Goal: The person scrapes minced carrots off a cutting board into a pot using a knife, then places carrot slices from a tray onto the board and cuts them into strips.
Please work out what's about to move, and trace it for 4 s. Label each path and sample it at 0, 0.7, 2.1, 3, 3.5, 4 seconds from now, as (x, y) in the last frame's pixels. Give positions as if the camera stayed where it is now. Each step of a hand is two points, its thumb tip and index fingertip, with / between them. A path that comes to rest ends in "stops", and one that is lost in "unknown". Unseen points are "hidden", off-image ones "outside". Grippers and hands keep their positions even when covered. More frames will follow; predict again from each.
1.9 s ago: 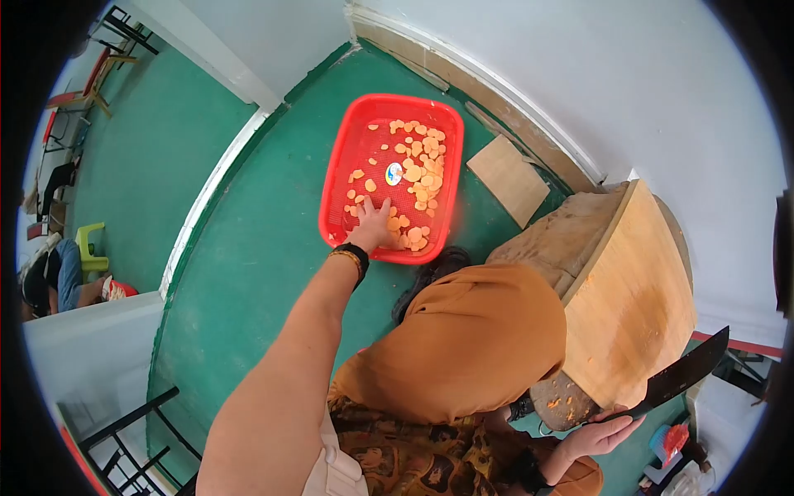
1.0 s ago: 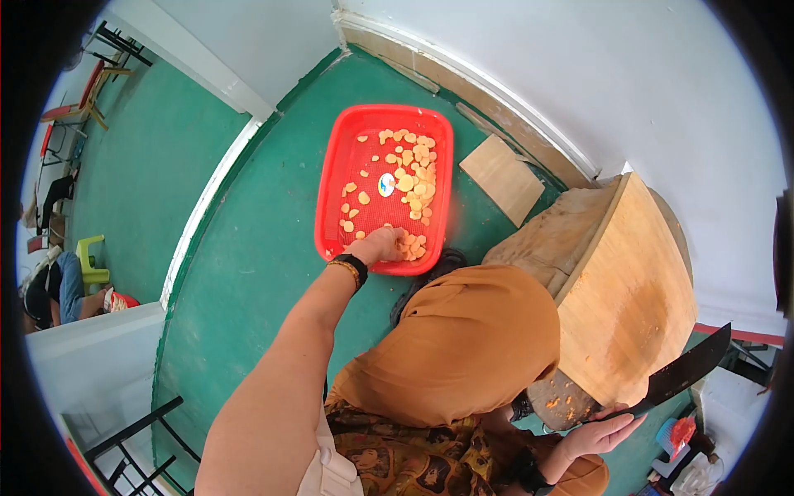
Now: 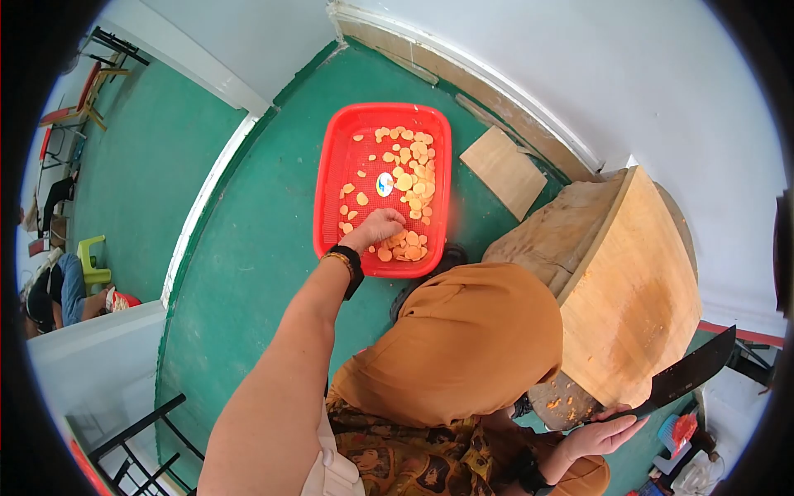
handful of carrot slices: (401, 244) (418, 245) (646, 321) (645, 313) (643, 296) (640, 278)
left hand: (404, 235)/(404, 224) (416, 250)/(418, 239) (632, 333)/(651, 319) (640, 334)/(662, 303) (658, 331)/(658, 318) (658, 331)/(657, 324)
right hand: (633, 418)/(646, 412) (633, 417)/(648, 411) (655, 419)/(659, 398) (658, 403)/(657, 383) (652, 419)/(665, 390) (660, 415)/(669, 388)

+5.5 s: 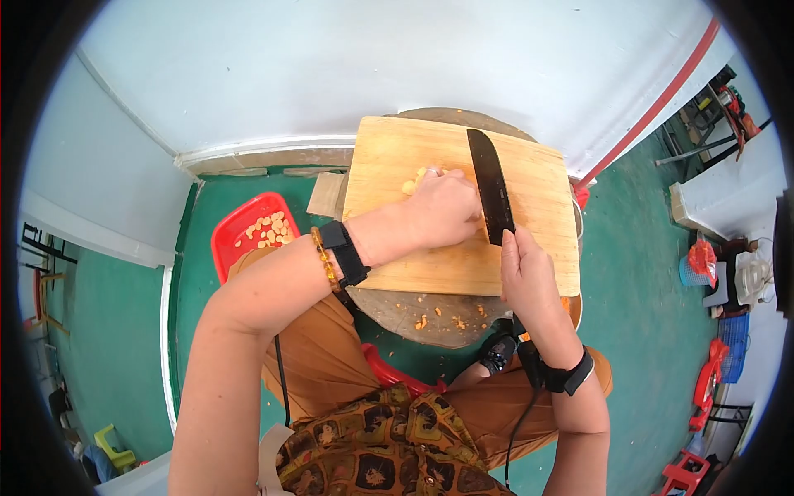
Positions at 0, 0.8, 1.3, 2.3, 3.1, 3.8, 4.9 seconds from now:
black kitchen knife: (499, 218) (494, 208) (502, 204) (499, 216) (492, 197) (491, 209) (493, 221)
right hand: (506, 237)/(505, 243) (500, 210)/(503, 230) (510, 209)/(511, 231) (508, 228)/(515, 247) (497, 209)/(502, 225) (496, 216)/(504, 233) (500, 228)/(508, 245)

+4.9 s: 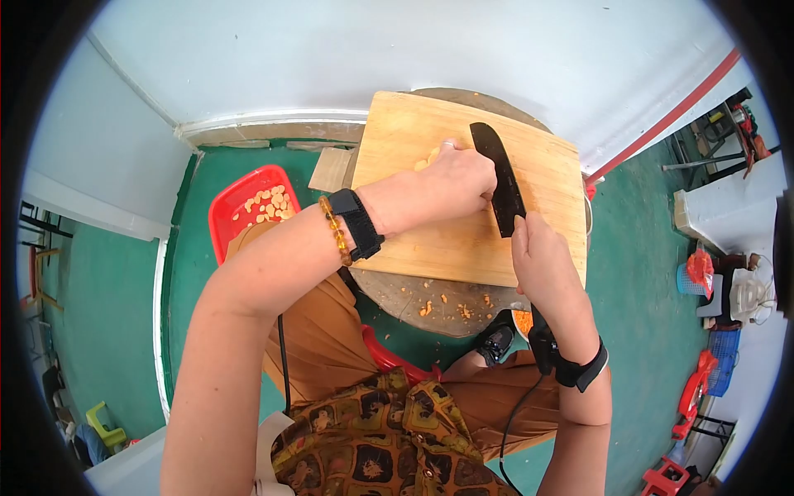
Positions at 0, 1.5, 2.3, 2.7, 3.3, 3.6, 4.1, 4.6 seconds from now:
black kitchen knife: (509, 210) (503, 179) (509, 205) (503, 177) (511, 205) (510, 209) (506, 200) (506, 193)
right hand: (516, 218)/(522, 236) (509, 184)/(510, 205) (517, 213)/(520, 237) (510, 183)/(510, 203) (522, 213)/(521, 237) (522, 216)/(521, 238) (511, 205)/(511, 222) (505, 206)/(503, 212)

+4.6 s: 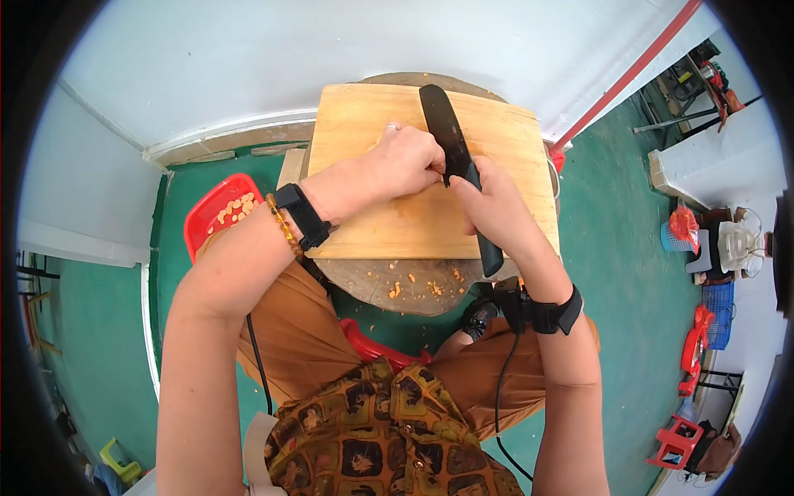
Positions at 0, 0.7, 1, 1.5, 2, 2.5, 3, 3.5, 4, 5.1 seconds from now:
black kitchen knife: (458, 164) (455, 170) (448, 171) (475, 152) (514, 87) (517, 84) (508, 100) (498, 161) (447, 203) (442, 188)
handful of carrot slices: (418, 199) (418, 199) (418, 199) (418, 199) (418, 199) (418, 199) (418, 199) (418, 199) hidden (389, 182)
left hand: (429, 175)/(432, 171) (431, 161)/(436, 160) (426, 153)/(429, 154) (464, 142)/(447, 156) (539, 302)/(545, 259) (544, 303)/(539, 283) (536, 329)/(524, 311) (431, 201)/(427, 188) (414, 182)/(420, 169) (415, 181)/(413, 178)
right hand: (458, 177)/(458, 183) (450, 198)/(450, 167) (447, 206)/(453, 174) (471, 168)/(465, 149) (503, 94)/(510, 76) (506, 94)/(517, 72) (499, 104)/(508, 84) (511, 182)/(502, 156) (461, 225)/(457, 189) (454, 207)/(453, 180)

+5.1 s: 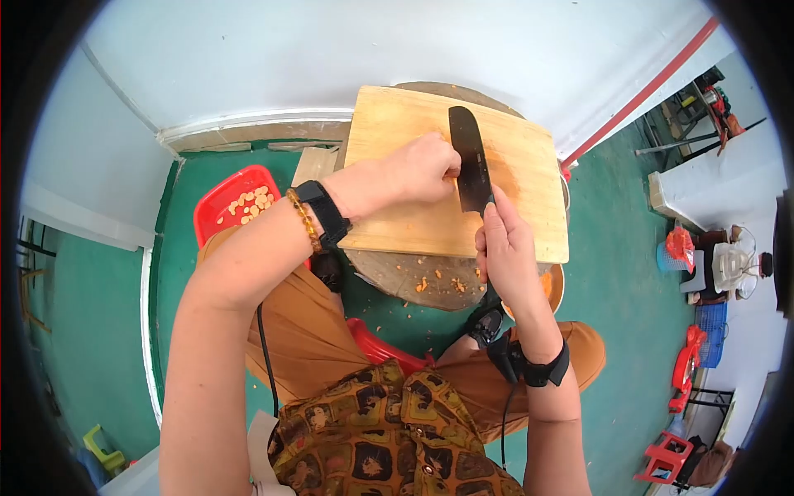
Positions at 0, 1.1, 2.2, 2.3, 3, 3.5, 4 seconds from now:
black kitchen knife: (476, 190) (473, 190) (468, 202) (468, 199) (470, 174) (490, 164) (474, 163)
left hand: (446, 183)/(445, 180) (444, 177)/(445, 173) (440, 150)/(435, 140) (439, 156)/(433, 149) (443, 161)/(434, 156) (445, 168)/(436, 145) (450, 176)/(442, 154)
right hand: (489, 207)/(485, 184) (488, 209)/(483, 185) (476, 225)/(470, 215) (477, 224)/(471, 220) (480, 185)/(479, 198) (496, 180)/(496, 198) (479, 171)/(483, 184)

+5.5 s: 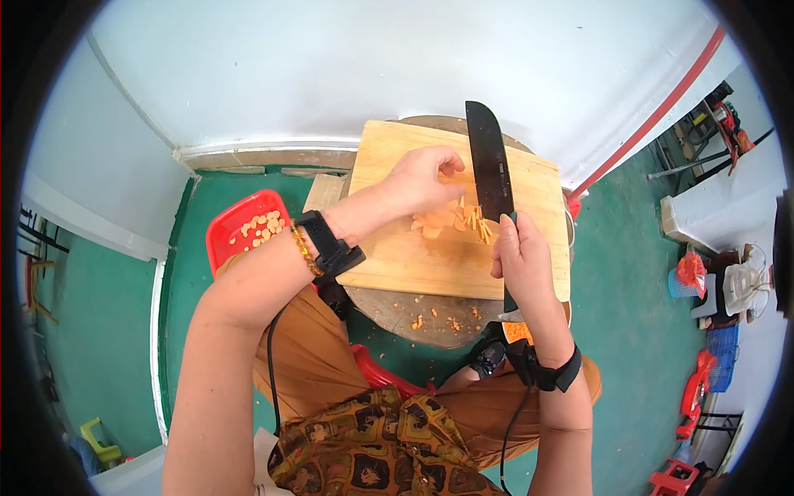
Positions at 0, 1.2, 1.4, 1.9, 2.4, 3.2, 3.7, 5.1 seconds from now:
black kitchen knife: (496, 196) (464, 207) (469, 197) (470, 221) (474, 219) (462, 218) (456, 203) (460, 212)
handful of carrot slices: (448, 218) (443, 219) (445, 220) (439, 223) (442, 221) (439, 230) (435, 232) (439, 226)
left hand: (459, 195)/(455, 172) (447, 214)/(444, 205) (444, 217)/(441, 204) (445, 222)/(436, 204) (446, 216)/(442, 198) (439, 216)/(436, 207) stops
right hand: (502, 219)/(498, 234) (473, 223)/(480, 192) (477, 213)/(479, 183) (485, 236)/(483, 209) (486, 239)/(490, 211) (475, 235)/(477, 202) (460, 211)/(457, 200) (463, 222)/(471, 235)

